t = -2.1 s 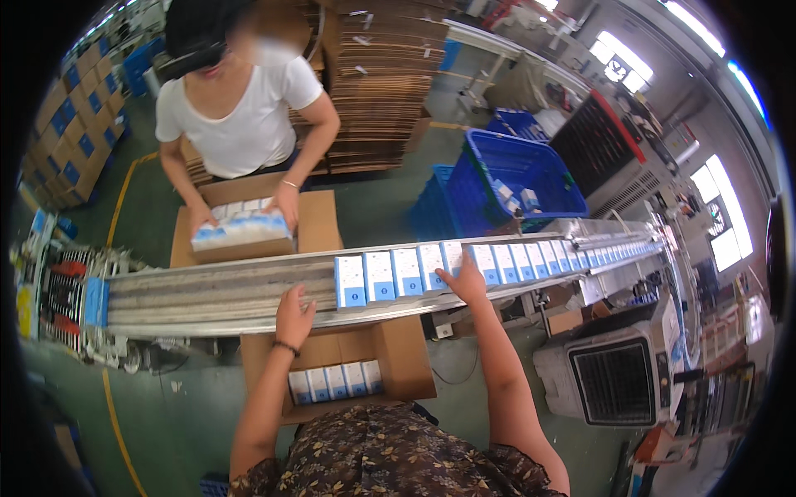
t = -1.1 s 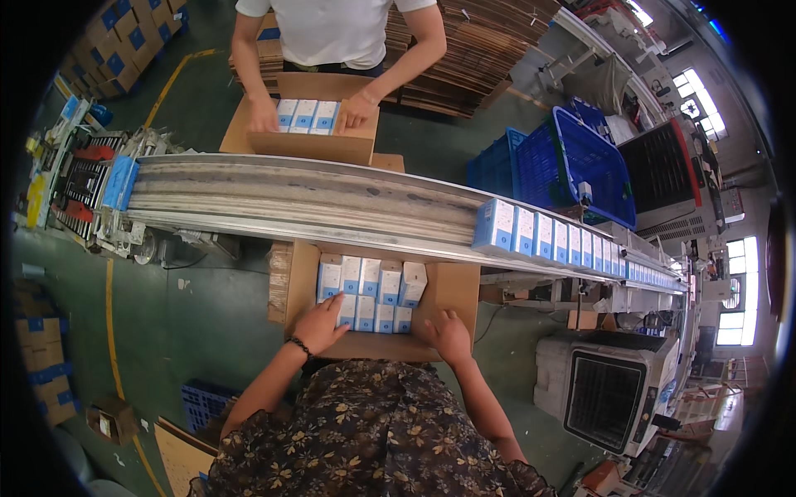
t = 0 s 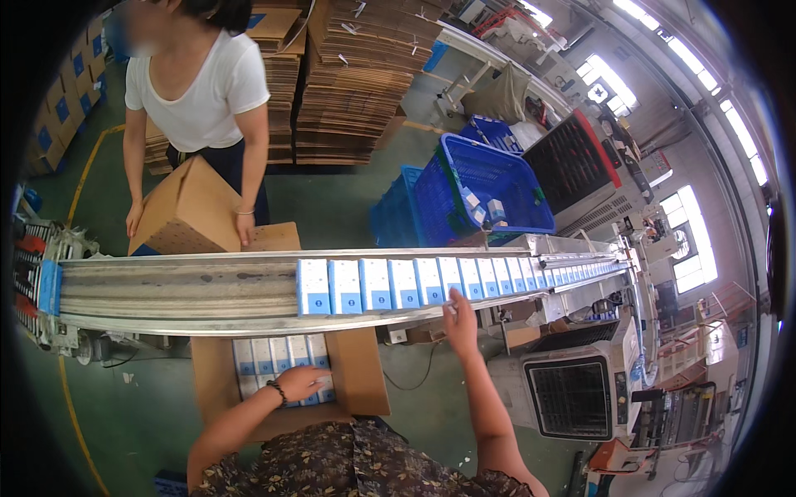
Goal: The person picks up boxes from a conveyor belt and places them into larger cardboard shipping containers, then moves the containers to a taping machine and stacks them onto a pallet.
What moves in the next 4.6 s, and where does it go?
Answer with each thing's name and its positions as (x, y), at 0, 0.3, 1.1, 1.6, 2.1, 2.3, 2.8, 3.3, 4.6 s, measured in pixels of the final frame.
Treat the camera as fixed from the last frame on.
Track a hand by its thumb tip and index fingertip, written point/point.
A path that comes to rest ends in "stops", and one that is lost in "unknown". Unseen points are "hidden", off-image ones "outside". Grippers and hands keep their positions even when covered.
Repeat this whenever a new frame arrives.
cardboard shipping carton (first): (289, 379) (289, 379) (290, 389) (309, 385) stops
row of five blue-white packs (2): (374, 285) (333, 289) (282, 410) (292, 402) (292, 402) (292, 402) (292, 402) (292, 402) hidden
row of five blue-white packs (3): (486, 277) (486, 277) (486, 277) (486, 277) (382, 286) (318, 286) (293, 391) (280, 359) (299, 371)
row of five blue-white packs (4): hidden hidden hidden (520, 298) (520, 298) (520, 298) (520, 298) (520, 298) (347, 292)
left hand: (323, 385)/(325, 375) (271, 304)/(251, 284) (260, 434)/(239, 413) (268, 423)/(255, 418) (304, 297)/(286, 285) (277, 296)/(245, 292) (255, 415)/(208, 382) (265, 399)/(253, 364) (261, 276)/(237, 262)
right hand: (448, 306)/(452, 292) (383, 282)/(410, 264) (346, 432)/(350, 413) (410, 383)/(413, 369) (414, 277)/(439, 263) (357, 283)/(385, 261) (353, 393)/(400, 367) (306, 385)/(311, 354) (362, 287)/(395, 258)

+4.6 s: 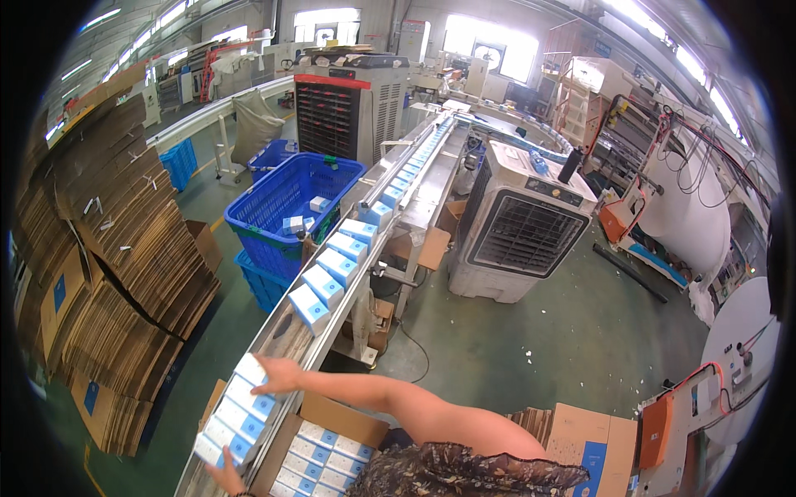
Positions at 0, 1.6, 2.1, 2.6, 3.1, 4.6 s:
cardboard shipping carton (first): (317, 454) (317, 454) (317, 454) (317, 454) (321, 472) hidden
row of five blue-white packs (4): (239, 413) (340, 483) (340, 483) (340, 483) (340, 483) hidden
row of five blue-white packs (5): (336, 265) (273, 355) (263, 458) (300, 464) (293, 474) hidden
left hand: (222, 447)/(208, 455) (261, 400)/(246, 411) outside (285, 489)/(285, 494) outside unknown
right hand: (255, 393)/(256, 351) (300, 322)/(300, 303) (319, 412)/(321, 360) (316, 436)/(316, 401) (364, 406)/(355, 383) outside

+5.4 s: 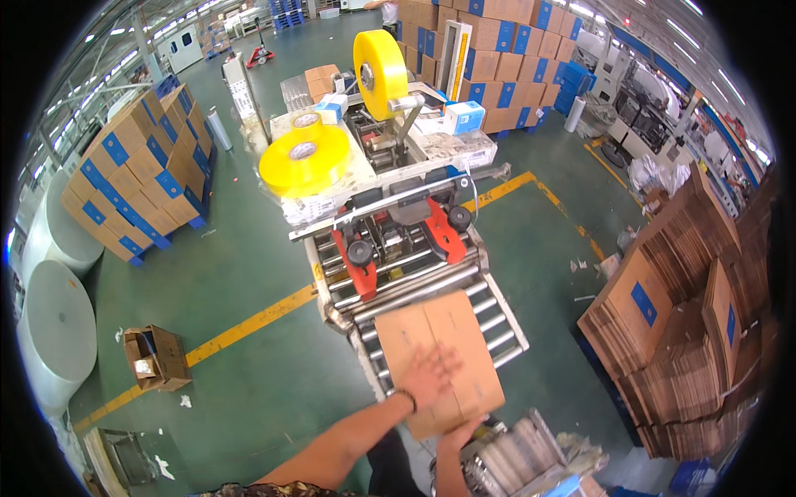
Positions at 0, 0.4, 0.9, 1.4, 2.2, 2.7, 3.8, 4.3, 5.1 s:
cardboard shipping carton (first): (438, 360) (429, 285) (395, 300) (395, 300) hidden hidden hidden hidden hidden
left hand: (450, 387)/(460, 364) (429, 355)/(436, 332) outside outside unknown
right hand: (480, 416)/(472, 403) (468, 337)/(484, 341) (414, 353)/(414, 355) outside unknown

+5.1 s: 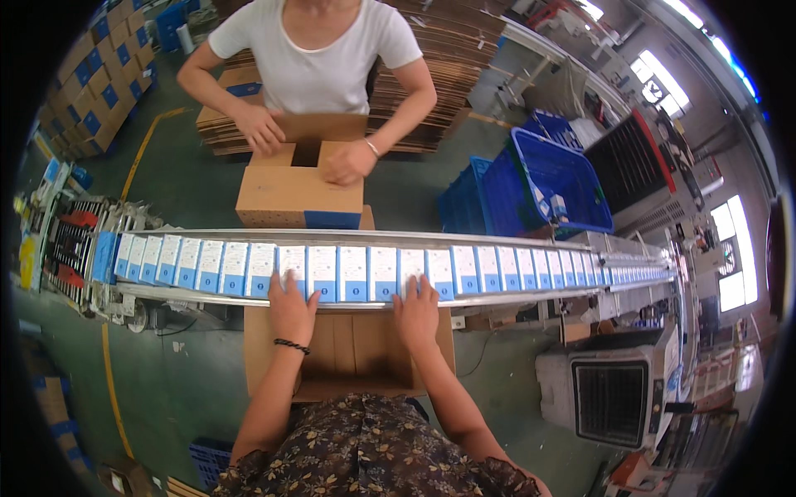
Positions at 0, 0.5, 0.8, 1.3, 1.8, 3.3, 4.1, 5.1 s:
cardboard shipping carton (second): (348, 352) (348, 352) (348, 352) (348, 352) (348, 352) (384, 364) (435, 351) (435, 351)
row of five blue-white packs (6): (353, 273) (347, 257) (369, 353) (362, 368) (368, 365) (383, 376) stops
row of five blue-white packs (7): (488, 270) (488, 270) (488, 270) (488, 270) (488, 270) (488, 270) (422, 314) (419, 329)
left hand: (316, 291)/(286, 266) (295, 276)/(258, 244) (329, 396)/(279, 350) (338, 390)/(333, 387) (372, 360)/(379, 355) (352, 390)/(350, 372) (382, 355)/(377, 333) (360, 358)/(358, 339)
right hand: (394, 293)/(417, 272) (398, 270)/(439, 240) (435, 355)/(464, 331) (426, 385)/(429, 367) (457, 304)/(463, 287) (421, 382)/(428, 375) (424, 342)/(445, 328) (429, 352)/(429, 335)

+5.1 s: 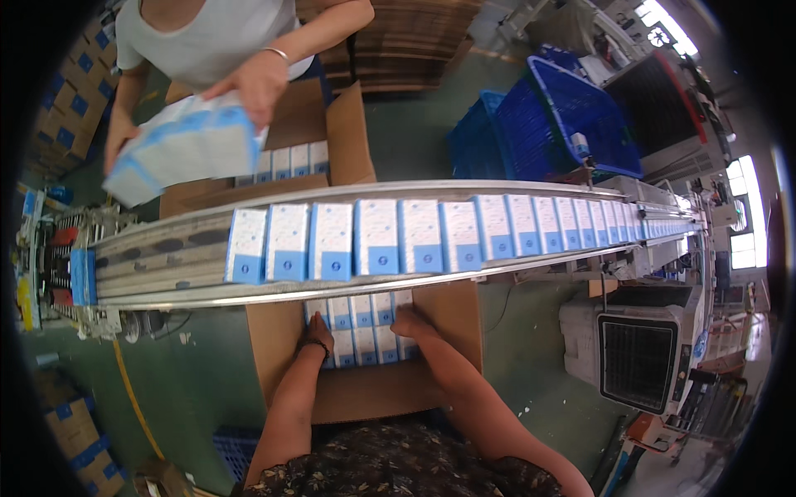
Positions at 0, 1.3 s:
row of five blue-white packs (7): (361, 309) (365, 376)
row of five blue-white packs (8): (332, 240) (278, 230)
left hand: (321, 334)/(318, 313) (176, 331)/(118, 290)
right hand: (393, 325)/(395, 304) (360, 292)/(464, 208)

